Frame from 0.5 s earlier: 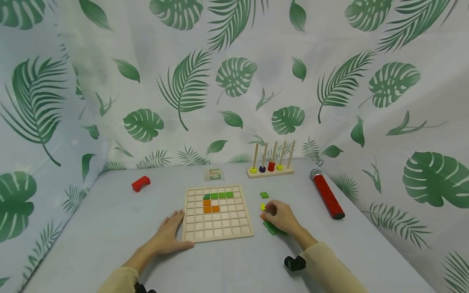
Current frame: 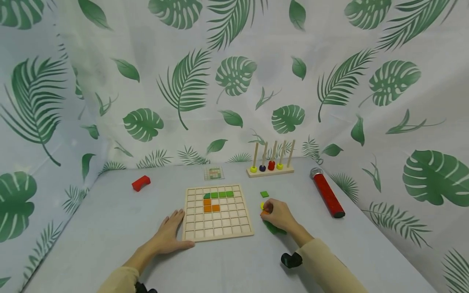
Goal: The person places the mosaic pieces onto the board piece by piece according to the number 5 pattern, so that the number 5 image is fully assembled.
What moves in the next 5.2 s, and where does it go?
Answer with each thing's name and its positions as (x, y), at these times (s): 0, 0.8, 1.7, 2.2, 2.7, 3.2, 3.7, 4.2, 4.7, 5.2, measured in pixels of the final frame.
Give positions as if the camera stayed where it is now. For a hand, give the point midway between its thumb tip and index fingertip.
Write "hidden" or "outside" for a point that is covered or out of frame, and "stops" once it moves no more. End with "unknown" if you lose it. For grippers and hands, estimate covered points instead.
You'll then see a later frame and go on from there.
orange square tile: (266, 209) (252, 204) (224, 206) stops
yellow quarter-circle tile: (262, 206) (262, 206) (262, 206) (262, 206) (262, 206) (262, 206) (262, 206) (266, 205) (267, 205) (251, 202)
right hand: (270, 211) (257, 201) (230, 204) (229, 204) (229, 204) (237, 202) (264, 205) (272, 204) (273, 203) (257, 200)

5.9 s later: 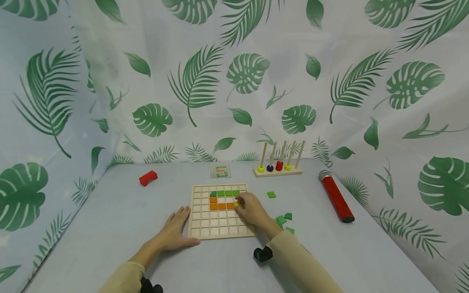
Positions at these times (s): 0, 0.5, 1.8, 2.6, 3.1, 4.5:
green square tile: (281, 219) (281, 219) (281, 219) (282, 219) (281, 216) (240, 212)
right hand: (243, 203) (243, 203) (283, 209) (291, 218) (291, 213) (249, 210)

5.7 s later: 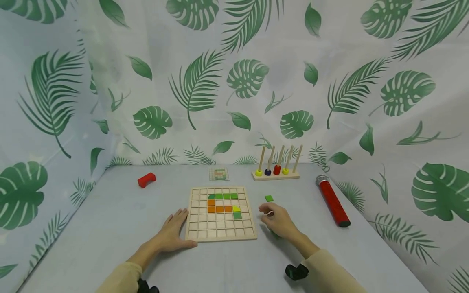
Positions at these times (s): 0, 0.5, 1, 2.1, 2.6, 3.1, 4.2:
green square tile: (286, 235) (286, 235) (286, 236) (273, 224) (244, 221) (237, 223) (238, 223)
right hand: (267, 213) (286, 222) (294, 233) (279, 222) (252, 219) (245, 221) (252, 218)

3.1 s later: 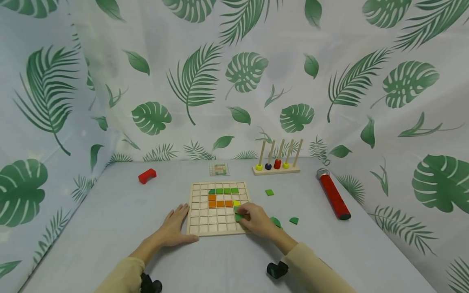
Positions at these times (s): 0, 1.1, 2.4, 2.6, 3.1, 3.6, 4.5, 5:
green quarter-circle tile: hidden hidden (277, 223) (274, 221) (247, 224) (240, 224) stops
right hand: (246, 215) (253, 212) (283, 222) (281, 219) (254, 222) (245, 224) stops

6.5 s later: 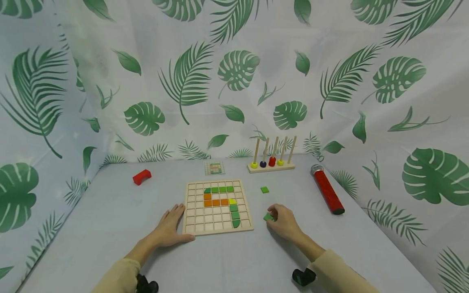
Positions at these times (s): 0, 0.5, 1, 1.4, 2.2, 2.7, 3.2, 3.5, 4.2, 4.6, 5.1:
green square tile: (268, 217) (252, 214) (230, 218) (226, 223) stops
green square tile: (274, 224) (274, 224) (274, 224) (274, 224) (274, 224) (274, 224) (274, 224) (276, 223) (264, 216) (243, 214) (225, 217)
right hand: (276, 215) (261, 211) (238, 215) (235, 219) (237, 218) (256, 214) (275, 219) (282, 221) (270, 213) (251, 210) (231, 215)

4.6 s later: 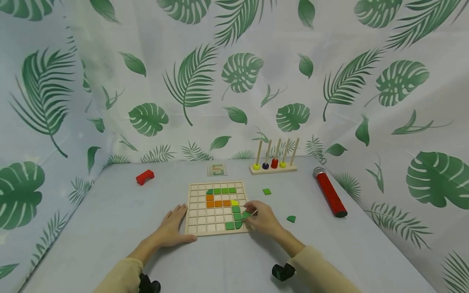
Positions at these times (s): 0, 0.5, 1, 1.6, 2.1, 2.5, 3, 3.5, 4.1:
green square tile: (245, 215) (227, 218) (221, 224) stops
right hand: (253, 212) (234, 216) (227, 221) (227, 222) (228, 222) (245, 213) (275, 210) (297, 215) (293, 218)

